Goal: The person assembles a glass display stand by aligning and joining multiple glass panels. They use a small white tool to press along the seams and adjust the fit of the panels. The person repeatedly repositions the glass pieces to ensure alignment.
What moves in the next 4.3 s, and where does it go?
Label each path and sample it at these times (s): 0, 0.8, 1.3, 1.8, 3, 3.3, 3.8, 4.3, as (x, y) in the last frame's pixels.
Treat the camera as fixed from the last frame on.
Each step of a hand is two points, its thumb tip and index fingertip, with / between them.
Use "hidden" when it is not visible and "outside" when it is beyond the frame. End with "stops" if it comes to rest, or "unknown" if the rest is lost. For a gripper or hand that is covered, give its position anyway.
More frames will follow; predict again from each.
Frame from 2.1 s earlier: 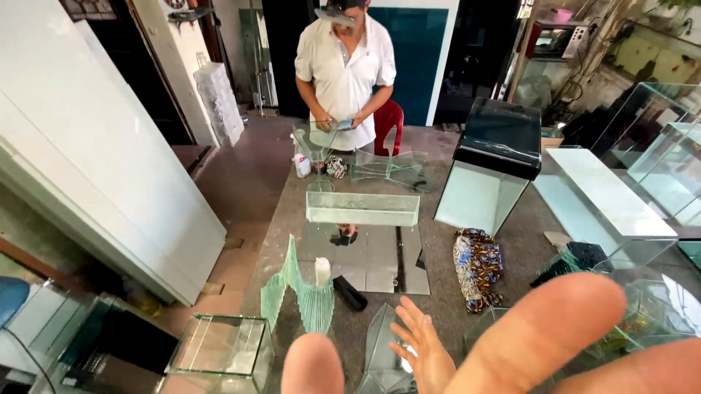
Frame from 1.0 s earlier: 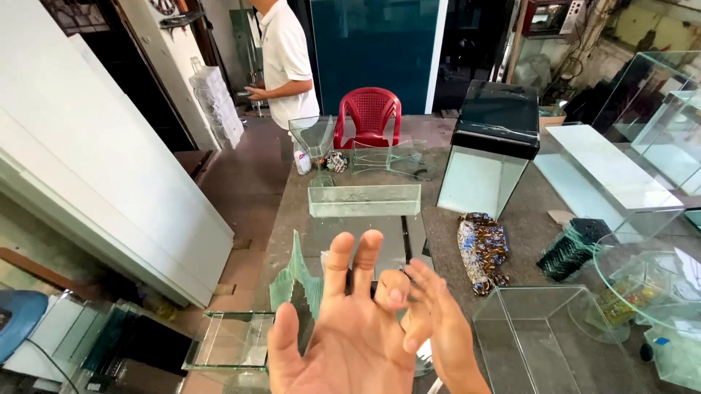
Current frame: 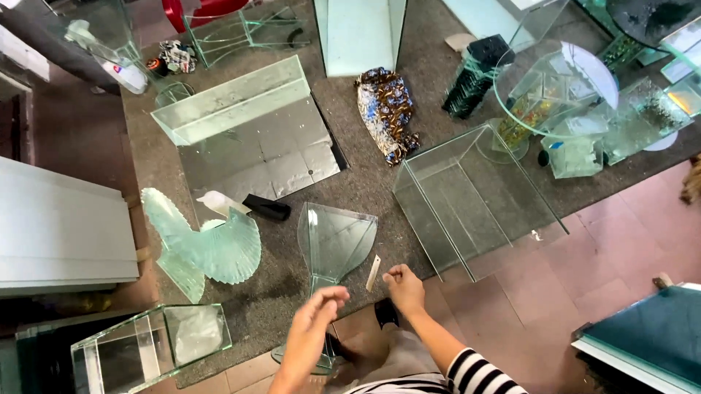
small white scraper blade: (373, 273) (375, 264) (374, 269) (367, 245) hidden hidden hidden hidden
left hand: (333, 302)/(348, 294) (353, 217)/(351, 205) (354, 218)/(350, 206) (354, 215)/(351, 207) (354, 219)/(350, 209) stops
right hand: (387, 274)/(390, 276) (373, 278)/(380, 271) (372, 275)/(379, 269) (372, 246)/(369, 247) (352, 267)/(359, 250) (351, 265)/(360, 245) (351, 268)/(359, 247) (360, 251)/(367, 227)

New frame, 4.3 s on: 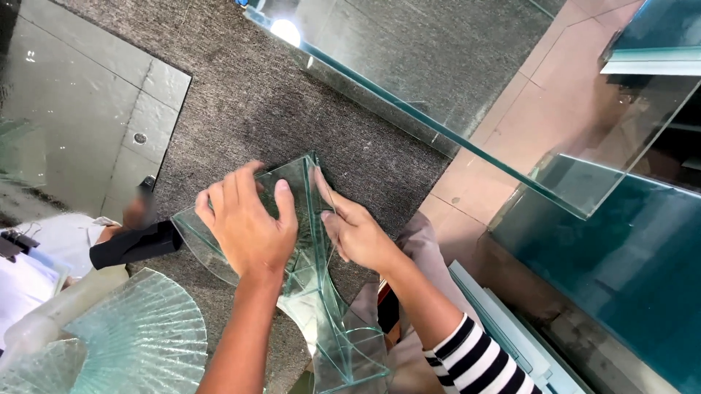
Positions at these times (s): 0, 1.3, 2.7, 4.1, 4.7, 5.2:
right hand: (327, 215)/(311, 169) (335, 194)/(317, 155) (328, 138)/(339, 127) (333, 217)/(334, 200) (334, 251)/(319, 222) (326, 255)/(316, 212)

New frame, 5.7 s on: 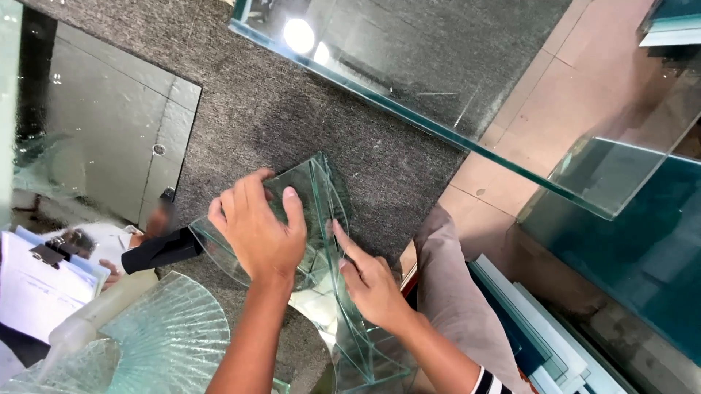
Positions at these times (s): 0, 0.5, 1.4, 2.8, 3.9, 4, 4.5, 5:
right hand: (346, 264)/(335, 222) (344, 247)/(328, 202) (351, 251)/(332, 209) (332, 197)/(327, 184) (343, 213)/(326, 171) (346, 223)/(324, 178) (349, 216)/(329, 173) (352, 153)/(336, 113)

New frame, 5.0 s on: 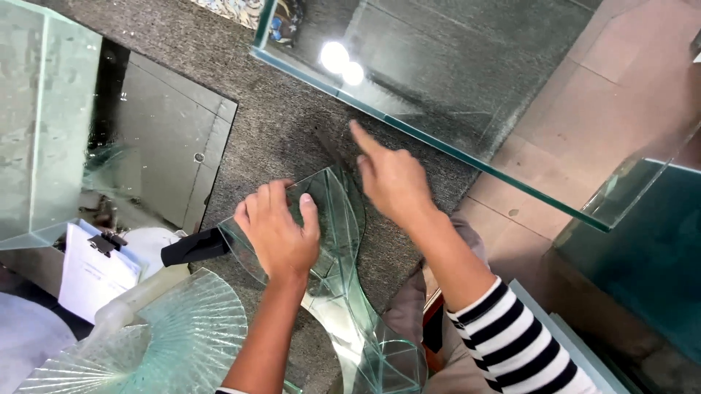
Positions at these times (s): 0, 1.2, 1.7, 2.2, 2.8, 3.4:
vase-shaped glass display stand: (325, 278) (290, 246) (334, 275) (334, 268) (329, 275) (329, 276)
small white scraper blade: (332, 151) hidden (386, 194) (367, 199) (359, 188) (366, 200)
left hand: (305, 198)/(293, 188) (306, 189)/(303, 179) (328, 200)/(310, 194) (320, 198)/(304, 197) stops
right hand: (366, 165)/(352, 127) (313, 204)/(285, 171) (390, 203)/(392, 196) (375, 196)/(376, 204) (362, 193)/(365, 202) (359, 192)/(362, 206)

